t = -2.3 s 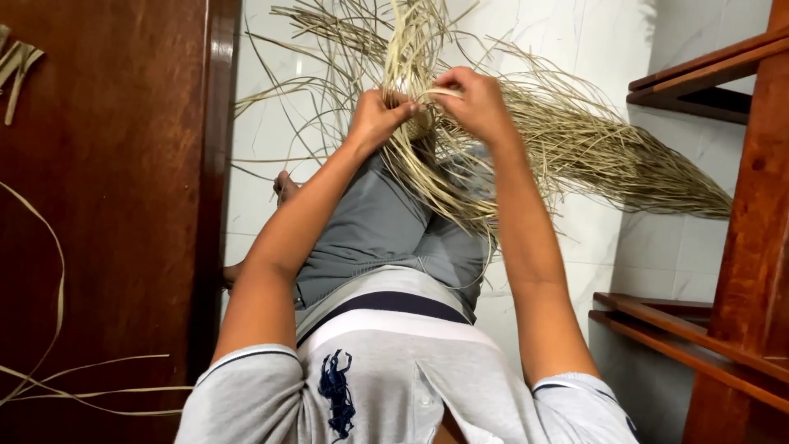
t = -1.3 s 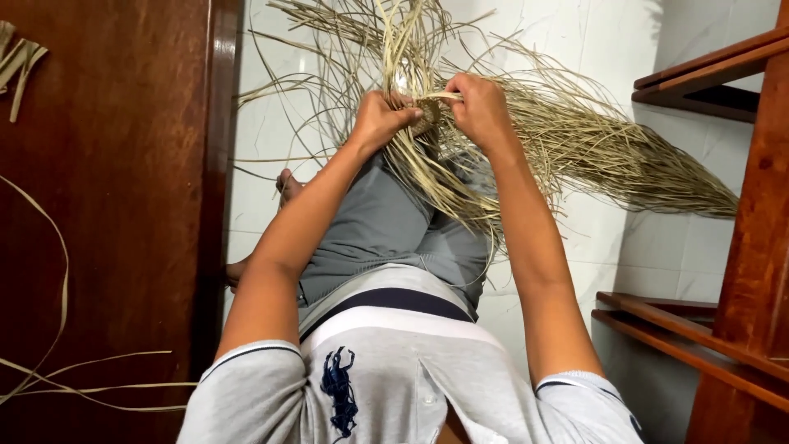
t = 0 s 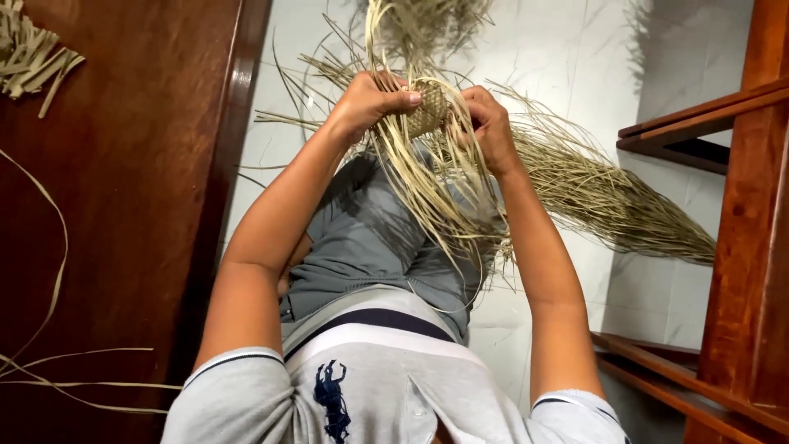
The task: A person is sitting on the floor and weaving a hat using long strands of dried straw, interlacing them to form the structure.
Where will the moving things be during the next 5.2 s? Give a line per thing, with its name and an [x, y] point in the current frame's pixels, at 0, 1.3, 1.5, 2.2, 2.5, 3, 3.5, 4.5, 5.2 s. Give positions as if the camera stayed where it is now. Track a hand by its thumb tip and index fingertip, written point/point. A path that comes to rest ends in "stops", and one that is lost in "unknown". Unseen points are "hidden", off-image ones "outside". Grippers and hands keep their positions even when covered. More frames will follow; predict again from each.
partly woven straw hat with long loose strands: [425, 109] [417, 96] [425, 98] [424, 125] [424, 126] [419, 129] [416, 146] [433, 115] [494, 119]
left hand: [416, 98]/[410, 95] [397, 61]/[411, 80] [408, 58]/[419, 84] [423, 98]/[423, 109] [424, 92]/[419, 106] [437, 92]/[427, 113] [421, 165]/[409, 155] [432, 104]/[424, 94] [395, 171]/[397, 164]
right hand: [440, 130]/[445, 112] [387, 215]/[454, 159] [399, 182]/[428, 127] [434, 111]/[437, 93] [426, 104]/[428, 82] [438, 149]/[457, 129] [390, 242]/[409, 223] [472, 198]/[449, 194] [470, 172]/[466, 186]

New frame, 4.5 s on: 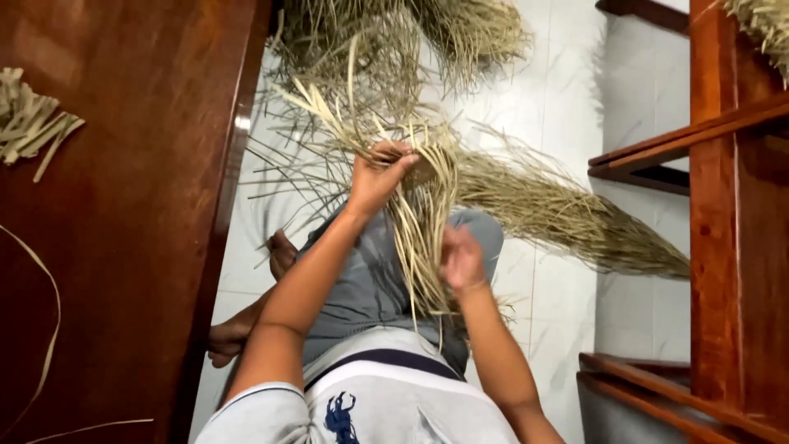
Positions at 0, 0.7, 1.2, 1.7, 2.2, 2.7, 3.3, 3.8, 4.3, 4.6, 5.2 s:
partly woven straw hat with long loose strands: [423, 166] [477, 165] [423, 234] [413, 237] [425, 190] [378, 278] [550, 311] [512, 308] [396, 203] [394, 178] [394, 180]
left hand: [421, 157]/[413, 148] [389, 217]/[390, 210] [389, 178]/[438, 168] [427, 20]/[436, 16] [350, 188]/[343, 192] [473, 237]/[444, 270] [424, 360]/[441, 316] unknown
right hand: [461, 234]/[439, 230] [459, 213]/[456, 226] [408, 295]/[418, 316] [393, 277]/[392, 288] [396, 220]/[389, 223] [419, 332]/[426, 327] [564, 338]/[556, 333] [498, 359]/[483, 336] [380, 246]/[370, 256] [379, 218]/[367, 229] [440, 330]/[448, 321]

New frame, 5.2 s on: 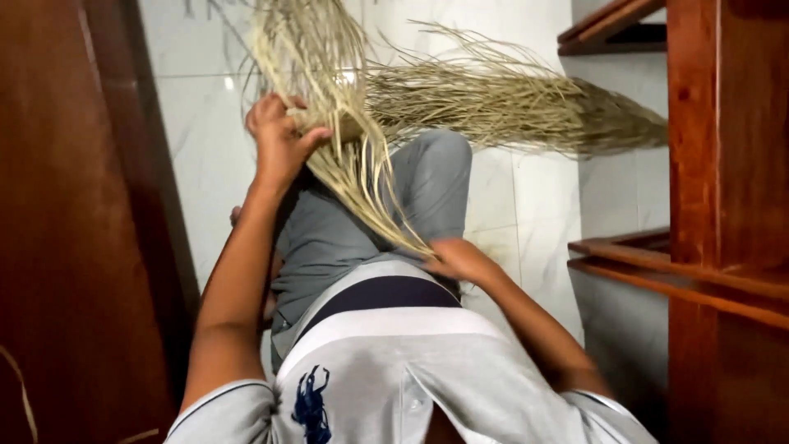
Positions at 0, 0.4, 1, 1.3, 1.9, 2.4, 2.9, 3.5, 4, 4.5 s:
partly woven straw hat with long loose strands: [333, 128] [352, 136] stops
single long straw strand: hidden hidden hidden hidden hidden hidden hidden [426, 88] [318, 130] [356, 155]
left hand: [334, 135]/[312, 130] [308, 142]/[281, 125] [341, 200]/[338, 228] [340, 195]/[333, 224] [339, 197]/[336, 225] [340, 199]/[338, 226] [342, 200]/[340, 227] [320, 200]/[328, 221] [335, 153]/[311, 104] [358, 167]/[363, 176]
right hand: [429, 272]/[436, 259] [500, 167]/[507, 151] [422, 86]/[423, 84] [417, 89]/[419, 95] [440, 82]/[441, 77] [439, 79]/[437, 83] [416, 93]/[411, 90] [421, 79]/[420, 80] [321, 128]/[315, 125] [354, 127]/[349, 120]

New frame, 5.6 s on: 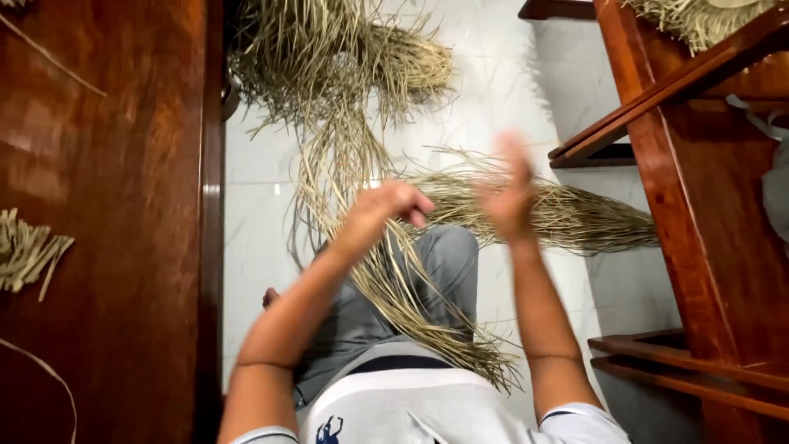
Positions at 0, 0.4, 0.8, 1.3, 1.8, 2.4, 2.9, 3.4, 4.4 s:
single long straw strand: [450, 197] [439, 213] [458, 187] [313, 191] [379, 166] [436, 170] [392, 206] [340, 213] [369, 222]
left hand: [405, 187]/[431, 203] [432, 219]/[445, 239] [433, 220]/[450, 239] [98, 296]/[99, 291] [214, 132]/[256, 121] [368, 194]/[384, 189] [256, 255]/[265, 253] [272, 229]/[254, 216] [362, 226]/[361, 226]
right hand: [489, 176]/[512, 140] [429, 233]/[434, 210] [477, 160]/[473, 157] [546, 171]/[542, 165] [547, 164]/[544, 161] [513, 153]/[511, 159] [545, 167]/[526, 161] [354, 216]/[358, 211] [455, 179]/[457, 171]

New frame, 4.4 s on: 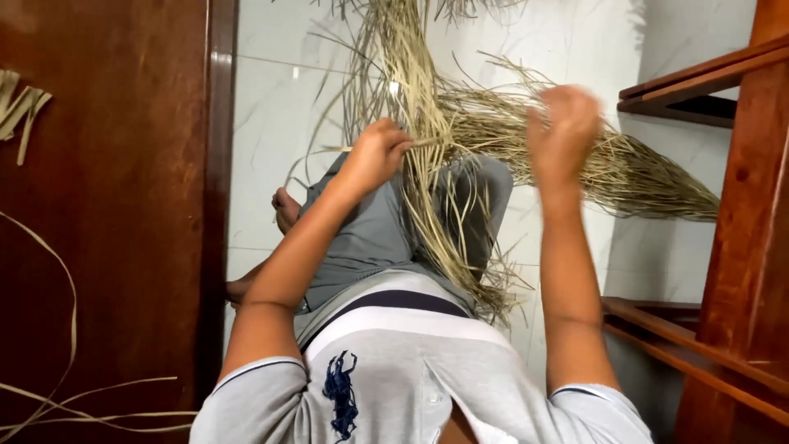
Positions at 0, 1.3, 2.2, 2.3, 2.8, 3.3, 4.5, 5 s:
partly woven straw hat with long loose strands: [422, 150] [419, 158] [411, 159] stops
single long straw strand: [419, 143] [411, 147] [395, 154] stops
left hand: [412, 147]/[410, 146] [406, 153]/[405, 153] [392, 157]/[391, 153] stops
right hand: [532, 111]/[539, 101] [412, 148]/[414, 142] [414, 157]/[410, 144] [414, 155]/[410, 143] [405, 160]/[405, 144] [397, 153]/[400, 147] [403, 156]/[405, 153] [407, 158]/[408, 153]

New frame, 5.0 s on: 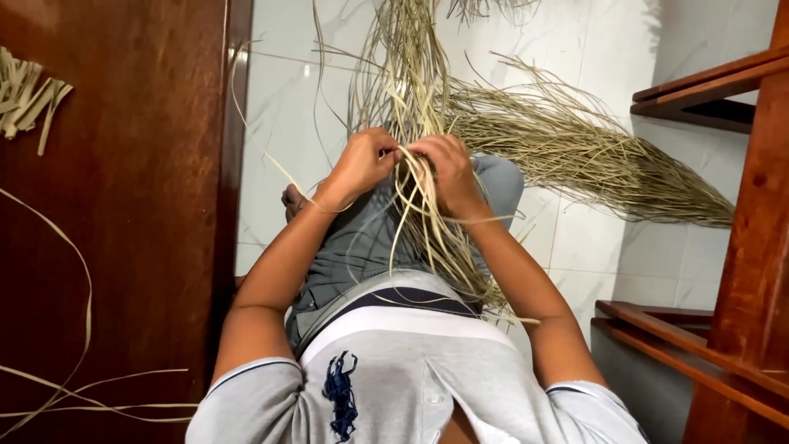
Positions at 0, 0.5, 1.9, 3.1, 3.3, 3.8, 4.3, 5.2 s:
right hand: [413, 155]/[413, 150] [409, 143]/[414, 135] [403, 147]/[404, 144] [416, 145]/[419, 146] [413, 146]/[419, 142] [433, 157]/[425, 153] [414, 157]/[418, 152] [433, 159]/[439, 158]

